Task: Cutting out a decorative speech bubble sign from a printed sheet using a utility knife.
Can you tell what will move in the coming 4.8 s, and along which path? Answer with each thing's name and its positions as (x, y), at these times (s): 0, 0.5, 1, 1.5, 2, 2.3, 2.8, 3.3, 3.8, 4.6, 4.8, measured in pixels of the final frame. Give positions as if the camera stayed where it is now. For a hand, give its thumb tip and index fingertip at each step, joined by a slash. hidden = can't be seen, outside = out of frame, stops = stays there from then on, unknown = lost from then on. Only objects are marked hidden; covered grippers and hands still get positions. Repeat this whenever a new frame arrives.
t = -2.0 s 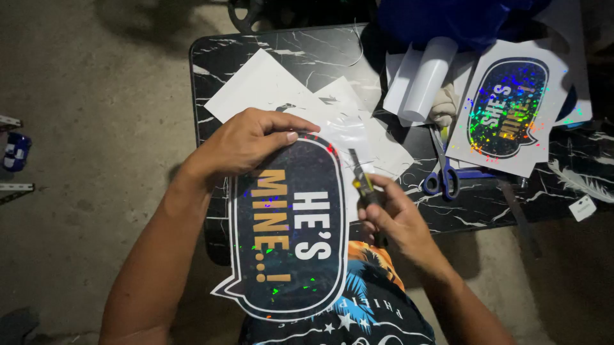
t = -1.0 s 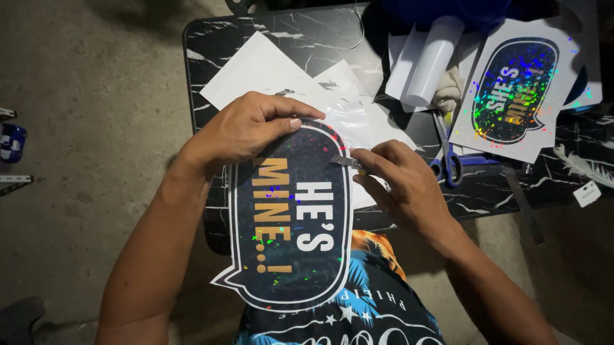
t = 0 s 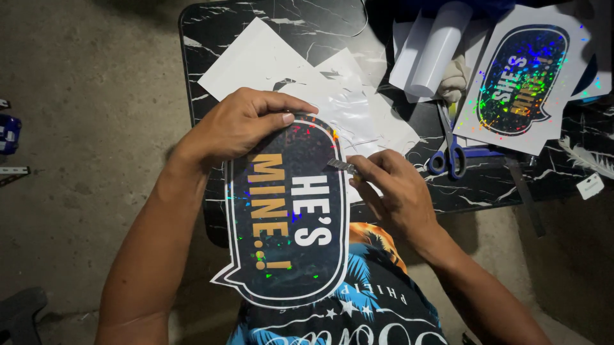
yellow and black utility knife: (370, 178) (369, 168) (369, 171) (369, 174) (368, 178) (368, 181) (367, 185) (367, 190) (367, 193) (367, 199) (367, 202)
right hand: (354, 182)/(351, 160) (354, 171)/(349, 147) (354, 177)/(351, 154) (354, 181)/(351, 156) (352, 184)/(350, 163) (352, 186)/(350, 165) (351, 190)/(350, 171) (352, 195)/(349, 175) (352, 199)/(349, 177) (352, 205)/(349, 183) (351, 208)/(348, 187)

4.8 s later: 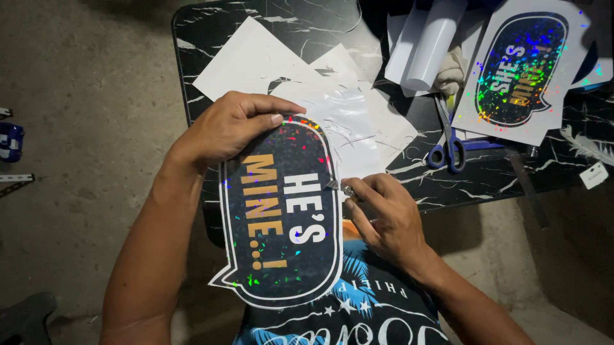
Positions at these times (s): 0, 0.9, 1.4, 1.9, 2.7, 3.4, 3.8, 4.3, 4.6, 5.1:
"HE'S MINE..!" speech bubble sign: (280, 209) (276, 212) (276, 210) (275, 209) (275, 210) (275, 212) (275, 212) (272, 211) (271, 210) (263, 206)
yellow and black utility knife: (365, 196) (364, 209) (373, 181) (346, 191) (362, 197) (359, 203) (360, 208) (373, 191) (371, 161) (383, 152)
left hand: (280, 120)/(299, 111) (273, 121)/(292, 111) (272, 120)/(291, 109) (269, 117)/(288, 108) (273, 117)/(292, 108) (273, 121)/(291, 112) (273, 120)/(291, 111) (266, 118)/(285, 112) (262, 117)/(281, 110) (247, 112)/(265, 104)
right hand: (349, 203)/(345, 182) (350, 216)/(346, 194) (359, 182)/(356, 170) (344, 197)/(336, 174) (346, 207)/(342, 176) (345, 209)/(340, 185) (347, 215)/(341, 192) (358, 198)/(354, 171) (362, 171)/(363, 147) (375, 147)/(377, 148)

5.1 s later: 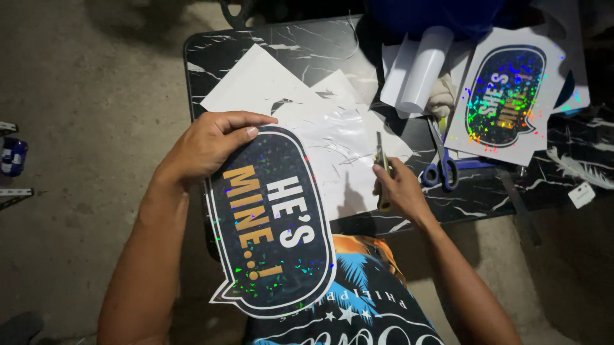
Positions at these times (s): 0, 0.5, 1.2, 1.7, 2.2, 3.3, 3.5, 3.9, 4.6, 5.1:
"HE'S MINE..!" speech bubble sign: (268, 220) (269, 218) (345, 175) (318, 176) (358, 180) (304, 201) (303, 201) (301, 205) (294, 201) (292, 202)
yellow and black utility knife: (382, 172) (384, 173) (445, 194) (415, 212) (459, 219) (371, 131) (364, 127) (348, 137) (341, 148) (342, 157)
left hand: (257, 132)/(274, 125) (255, 126)/(272, 120) (251, 160)/(252, 135) (390, 217)/(390, 165) (242, 146)/(271, 132) (293, 120)/(299, 110) (292, 121)/(298, 110) (289, 127)/(296, 118) (278, 126)/(285, 120) (274, 126)/(280, 121)
right hand: (374, 168)/(376, 168) (370, 185)/(369, 168) (422, 196)/(425, 196) (388, 209)/(385, 197) (426, 211)/(421, 203) (358, 141)/(353, 119) (348, 139)/(341, 112) (331, 150)/(317, 125) (325, 159)/(316, 137) (327, 168)/(318, 147)

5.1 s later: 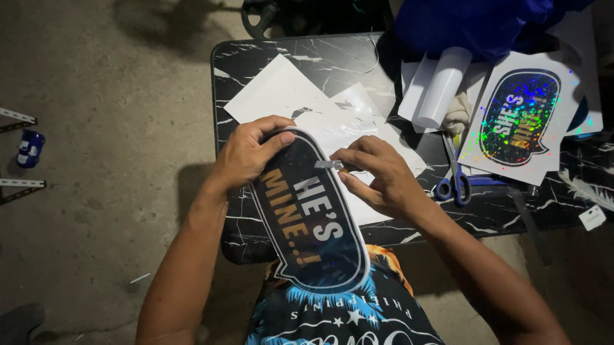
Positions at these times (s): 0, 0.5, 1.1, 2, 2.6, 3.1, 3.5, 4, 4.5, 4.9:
yellow and black utility knife: (357, 170) (358, 178) (362, 197) (355, 181) (359, 203) (376, 230) (350, 173) (347, 176) (353, 188) (357, 198)
left hand: (293, 137)/(299, 132) (291, 138)/(297, 135) (283, 137)/(289, 132) (286, 141)/(292, 138) (280, 142)/(284, 137) (276, 143)/(281, 138) (282, 142)/(288, 138) (283, 143)/(289, 140) (280, 143)/(285, 141) (279, 144)/(283, 142)
right hand: (342, 179)/(334, 158) (343, 187)/(334, 166) (347, 207)/(339, 186) (341, 193)/(331, 170) (346, 212)/(336, 190) (364, 236)/(352, 219) (335, 185)/(323, 163) (335, 186)/(324, 167) (339, 199)/(331, 179) (344, 210)/(335, 190)

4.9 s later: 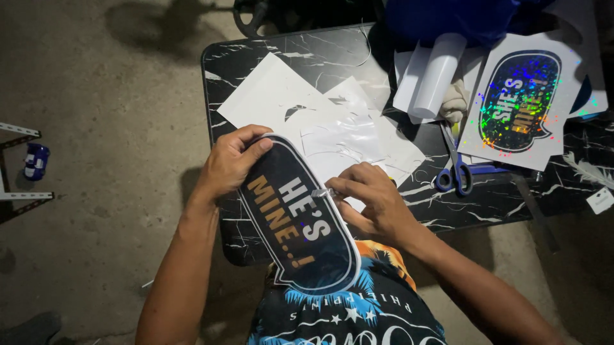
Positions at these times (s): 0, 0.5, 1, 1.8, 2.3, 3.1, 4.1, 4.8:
"HE'S MINE..!" speech bubble sign: (296, 214) (291, 212) (289, 213) (286, 216) (285, 217) (272, 215) (277, 216) (325, 176)
yellow and black utility knife: (352, 193) (357, 208) (361, 220) (367, 234) (368, 240) (354, 220) (329, 140) (403, 185)
left hand: (271, 143)/(276, 140) (263, 142)/(269, 139) (259, 144)/(264, 140) (256, 146)/(263, 143) (256, 147)/(262, 144) (232, 151)/(239, 149) (246, 148)/(243, 143) (282, 167)/(270, 140)
right hand: (339, 205)/(329, 186) (345, 221)/(334, 201) (350, 233)/(340, 213) (357, 249)/(348, 231) (358, 253)/(350, 237) (326, 223)/(325, 208) (312, 135)/(314, 133) (380, 182)/(379, 180)

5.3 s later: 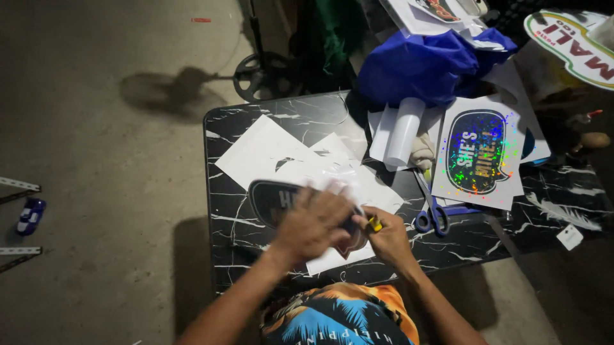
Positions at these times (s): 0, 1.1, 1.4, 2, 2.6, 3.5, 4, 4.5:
"HE'S MINE..!" speech bubble sign: (309, 213) (304, 264) (303, 255) (317, 246) stops
yellow and black utility knife: (375, 224) (368, 215) (365, 204) (361, 204) (359, 209) (361, 208) (359, 212) (360, 215)
left hand: (347, 233)/(351, 198) (327, 223)/(316, 229) (326, 217)/(318, 217) (335, 218)/(330, 216) (333, 217)/(327, 218) (332, 221)/(326, 222) stops
right hand: (356, 218)/(354, 211) (374, 212)/(353, 209) (360, 196)/(355, 207) (340, 195)/(356, 205) (340, 199)/(357, 210) (341, 196)/(358, 208) (340, 202)/(355, 211) (342, 202)/(356, 215)

